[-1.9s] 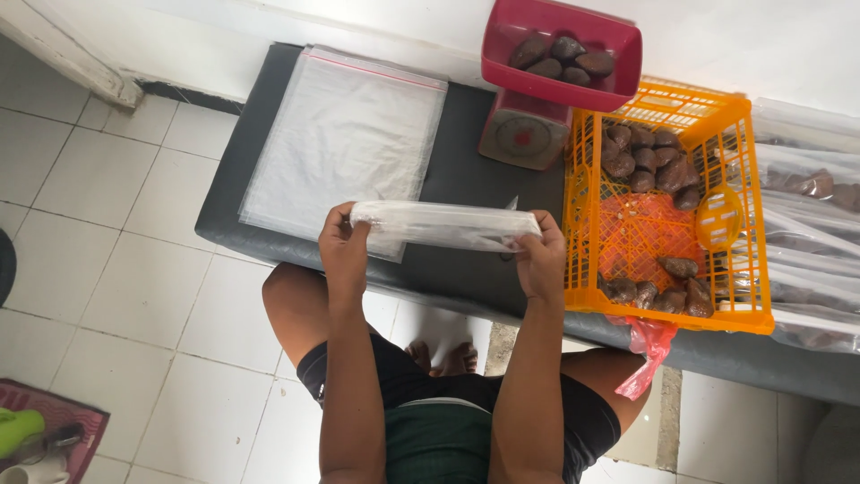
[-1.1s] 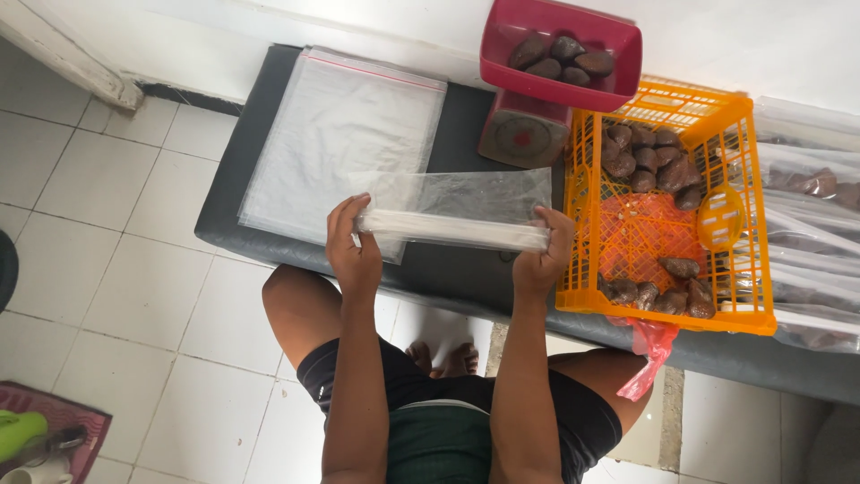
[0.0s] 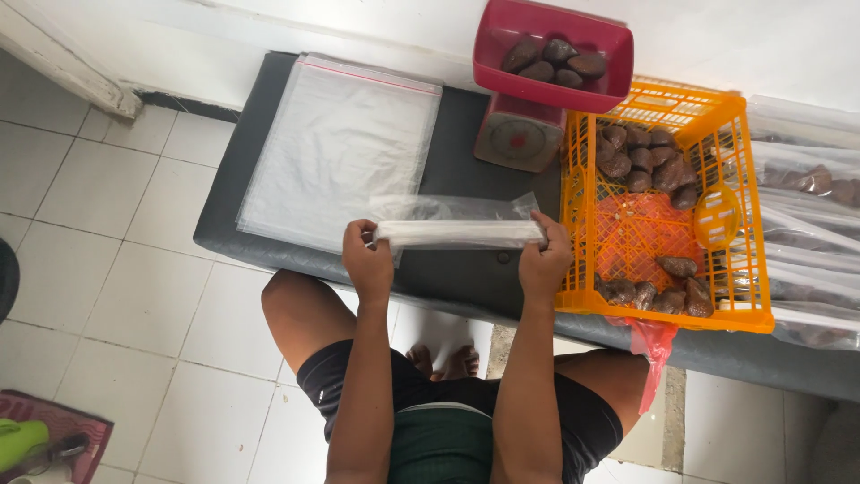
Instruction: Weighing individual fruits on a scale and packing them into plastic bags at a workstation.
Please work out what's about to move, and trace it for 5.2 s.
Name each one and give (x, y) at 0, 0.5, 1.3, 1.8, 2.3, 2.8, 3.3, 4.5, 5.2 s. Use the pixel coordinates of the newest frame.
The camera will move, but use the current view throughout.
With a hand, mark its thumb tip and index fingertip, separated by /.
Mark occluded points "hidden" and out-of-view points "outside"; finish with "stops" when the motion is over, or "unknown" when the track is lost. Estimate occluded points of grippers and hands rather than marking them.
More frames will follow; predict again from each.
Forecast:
clear plastic zip bag: (457, 226) (464, 233) (465, 233) (454, 209) (459, 232) (456, 244) (456, 233) (461, 244) (469, 235)
left hand: (379, 241)/(375, 228) (426, 243)/(430, 218) (429, 242)/(442, 226) (375, 221)/(367, 212) (381, 227)/(381, 224) (385, 228)/(387, 228) (400, 238)/(389, 221) (400, 236)/(396, 222) (442, 233)/(448, 224)
right hand: (538, 243)/(532, 213) (533, 245)/(531, 220) (534, 241)/(537, 225) (534, 222)/(545, 216) (537, 233)/(538, 228) (538, 226)/(532, 244) (530, 245)/(529, 228) (506, 253)/(527, 224) (506, 244)/(496, 233)

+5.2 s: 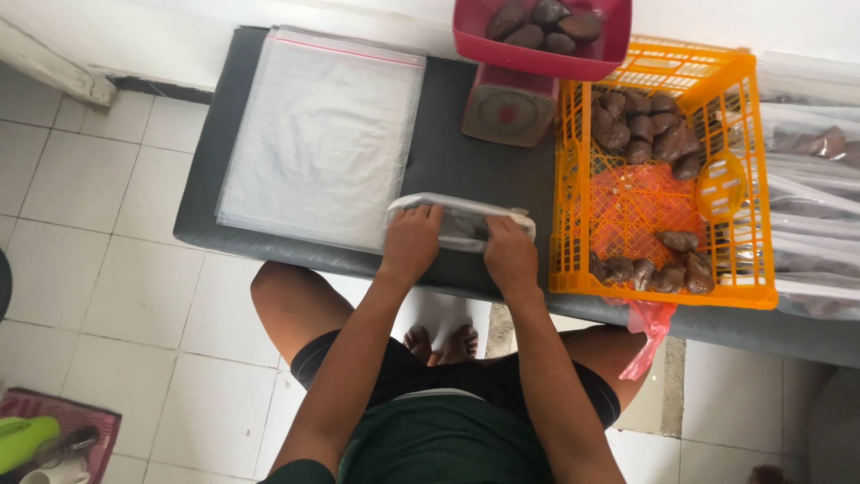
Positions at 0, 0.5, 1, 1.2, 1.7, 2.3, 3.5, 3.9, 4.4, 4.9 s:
clear plastic zip bag: (461, 223) (471, 212) (463, 203) (472, 208) stops
reddish-brown salak fruit: (580, 26) (580, 26) (580, 26) (580, 26) (580, 26) (585, 26) (430, 200) stops
small brown salak fruit: (559, 43) (559, 43) (559, 43) (559, 43) (559, 43) (559, 43) (559, 43) (559, 43) (555, 50) (583, 47)
left hand: (431, 223)/(438, 213) (438, 214)/(439, 204) (458, 244)/(457, 216) (439, 231)/(444, 222) (441, 237)/(442, 217) (423, 278)/(420, 258) (422, 284)/(409, 259) stops
right hand: (499, 233)/(488, 221) (505, 233)/(499, 201) (491, 241)/(494, 219) (496, 239)/(501, 233) (569, 90)/(564, 81) (589, 40)/(576, 23) (457, 216)/(462, 189) (525, 108)/(533, 89) (543, 59)/(552, 47) (565, 59)/(560, 30)

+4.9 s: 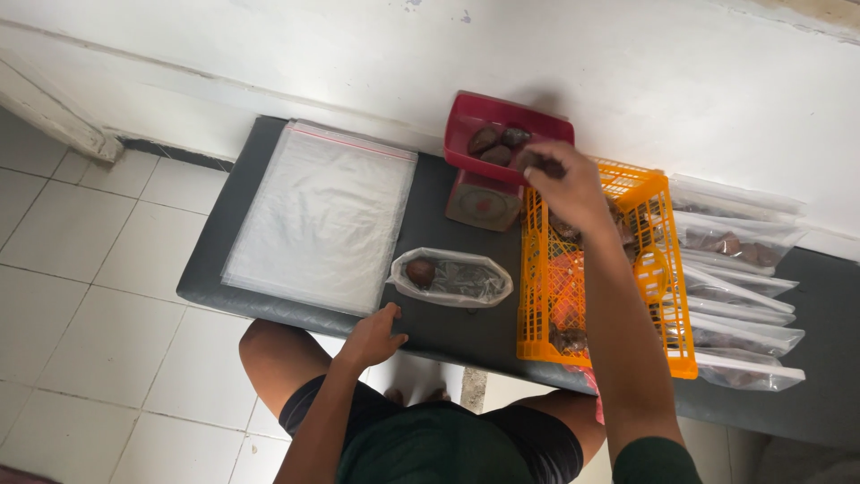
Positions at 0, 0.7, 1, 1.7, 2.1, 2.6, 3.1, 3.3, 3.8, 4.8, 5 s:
clear plastic zip bag: (450, 278) (447, 276) (448, 276) (477, 277) (477, 277) (477, 277) (477, 277) (477, 277) (461, 274) (449, 277) (448, 278)
small brown salak fruit: (543, 165) (446, 278) (442, 276) (431, 272) stops
oval brown salak fruit: (496, 156) (496, 156) (496, 156) (496, 156) (491, 152) (494, 152) (473, 245) (466, 283) (447, 283) stops
left hand: (404, 338)/(399, 318) (441, 291)/(439, 281) (448, 287)/(450, 281) (481, 155)/(483, 164) (492, 152)/(493, 149) (508, 155)/(495, 143) (486, 259)/(477, 233) (464, 299)/(473, 278) (427, 289)/(430, 279) (446, 322)/(453, 300) (443, 321)/(450, 298)
right hand: (531, 171)/(527, 150) (464, 280)/(457, 268) (469, 279)/(462, 271) (517, 242)/(509, 239) (527, 237)/(523, 231) (524, 239)/(521, 233) (512, 244)/(510, 236) (507, 250)/(503, 243) (504, 253)/(501, 247) (482, 303)/(455, 293) (476, 295)/(457, 287)

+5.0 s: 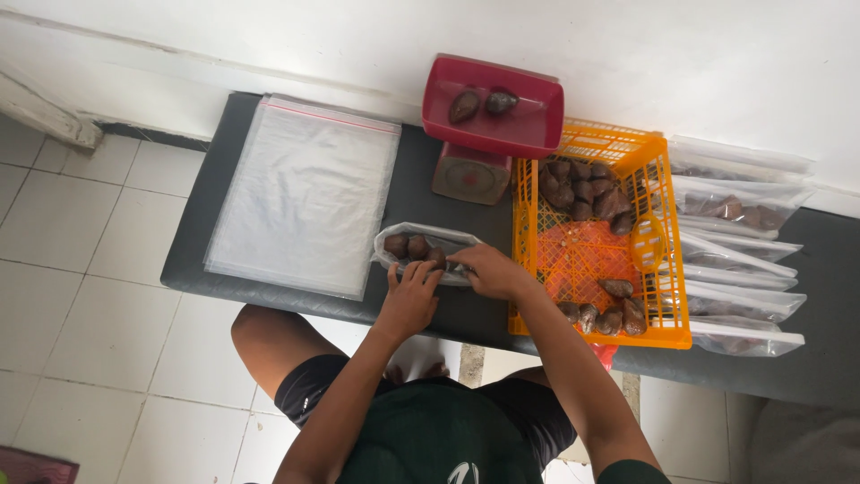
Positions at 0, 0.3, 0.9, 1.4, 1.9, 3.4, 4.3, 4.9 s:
dark shiny salak fruit: (501, 102) (501, 102) (496, 105) (476, 196) (460, 257) stops
elongated brown salak fruit: (465, 106) (465, 106) (465, 106) (465, 106) (465, 106) (477, 95) (469, 270) (463, 271)
left hand: (434, 298)/(440, 274) (413, 293)/(416, 267) (392, 309)/(390, 272) (395, 303)/(378, 258) (392, 300)/(372, 257) (397, 304)/(373, 252) (404, 313)/(410, 264) (389, 282)/(376, 253)
right hand: (466, 271)/(447, 262) (482, 200)/(469, 192) (500, 116)/(493, 94) (469, 207)/(460, 176) (471, 262)/(453, 257) (478, 103)/(476, 88) (479, 278)/(479, 271) (487, 263)/(490, 255)

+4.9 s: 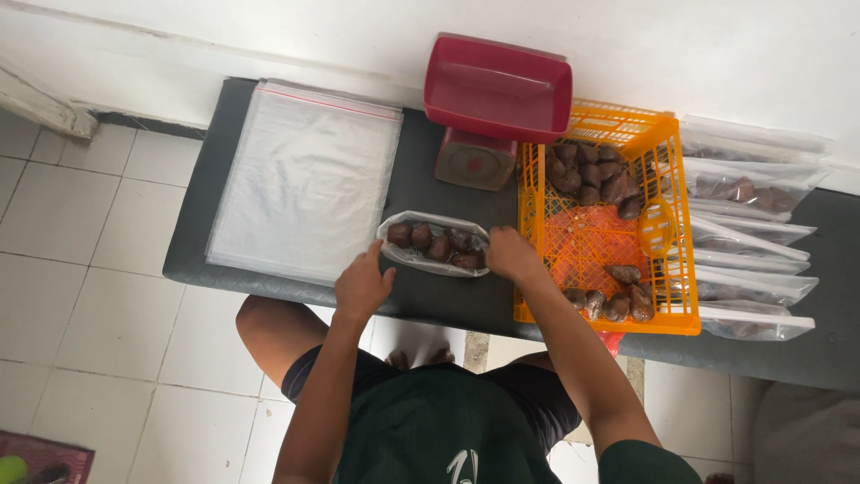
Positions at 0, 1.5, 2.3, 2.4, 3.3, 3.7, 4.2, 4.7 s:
clear plastic zip bag: (434, 243) (421, 280) (419, 269) (421, 270) (420, 259) (421, 268) stops
reddish-brown salak fruit: (399, 234) (393, 274) (379, 273) (383, 277) (381, 274) stops
small brown salak fruit: (421, 237) (412, 274) (399, 274) (402, 281) (401, 274) stops
oval brown salak fruit: (439, 247) (429, 283) (419, 274) (420, 281) (419, 274) (418, 271) stops
dark shiny salak fruit: (460, 241) (445, 271) (440, 272) (439, 279) (438, 271) stops
elongated brown salak fruit: (468, 259) (451, 290) (460, 272) (458, 279) (460, 272) (461, 268) stops
left hand: (393, 272)/(380, 242) (384, 281)/(378, 278) (360, 268)/(353, 262) (362, 267)/(363, 263) (333, 263)/(336, 249) (358, 264)/(366, 268) (352, 270)/(357, 262) (362, 266)/(358, 263)
right hand: (492, 250)/(495, 242) (461, 279)/(468, 269) (487, 265)/(487, 262) (478, 267)/(480, 264) (514, 259)/(514, 238) (497, 259)/(489, 261) (505, 263)/(505, 256) (504, 262)/(506, 257)

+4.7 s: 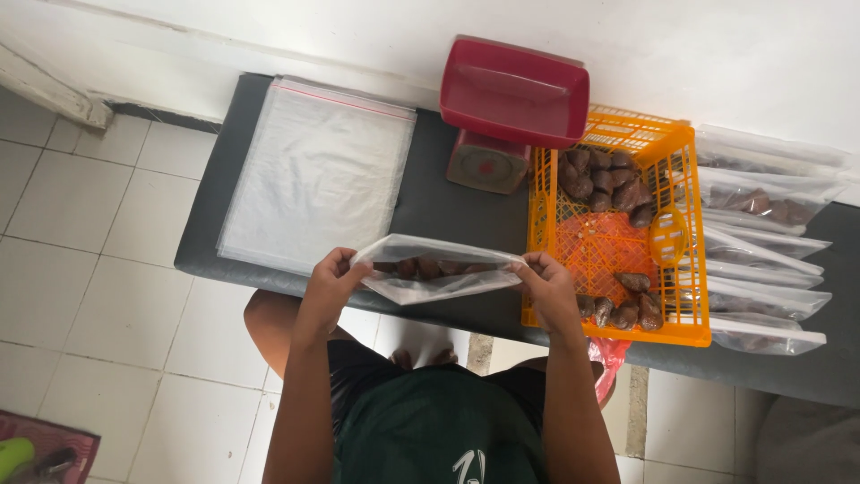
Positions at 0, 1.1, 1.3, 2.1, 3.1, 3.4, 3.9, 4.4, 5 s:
clear plastic zip bag: (435, 269) (444, 265) (445, 260) (456, 264) (460, 268) (465, 267) (472, 272) (473, 275) (476, 267)
left hand: (372, 265)/(368, 262) (364, 261)/(362, 254) (358, 265)/(366, 257) (361, 259)/(364, 251) (362, 263)/(361, 255) (373, 263)/(378, 257) (350, 257)/(358, 263) (368, 265)/(374, 253) (351, 249)/(353, 235)
right hand: (514, 265)/(516, 261) (532, 264)/(530, 259) (542, 269)/(535, 259) (552, 266)/(543, 258) (566, 266)/(560, 262) (569, 268)/(565, 264) (596, 278)/(595, 264) (592, 284)/(580, 263) (607, 268)/(613, 248)

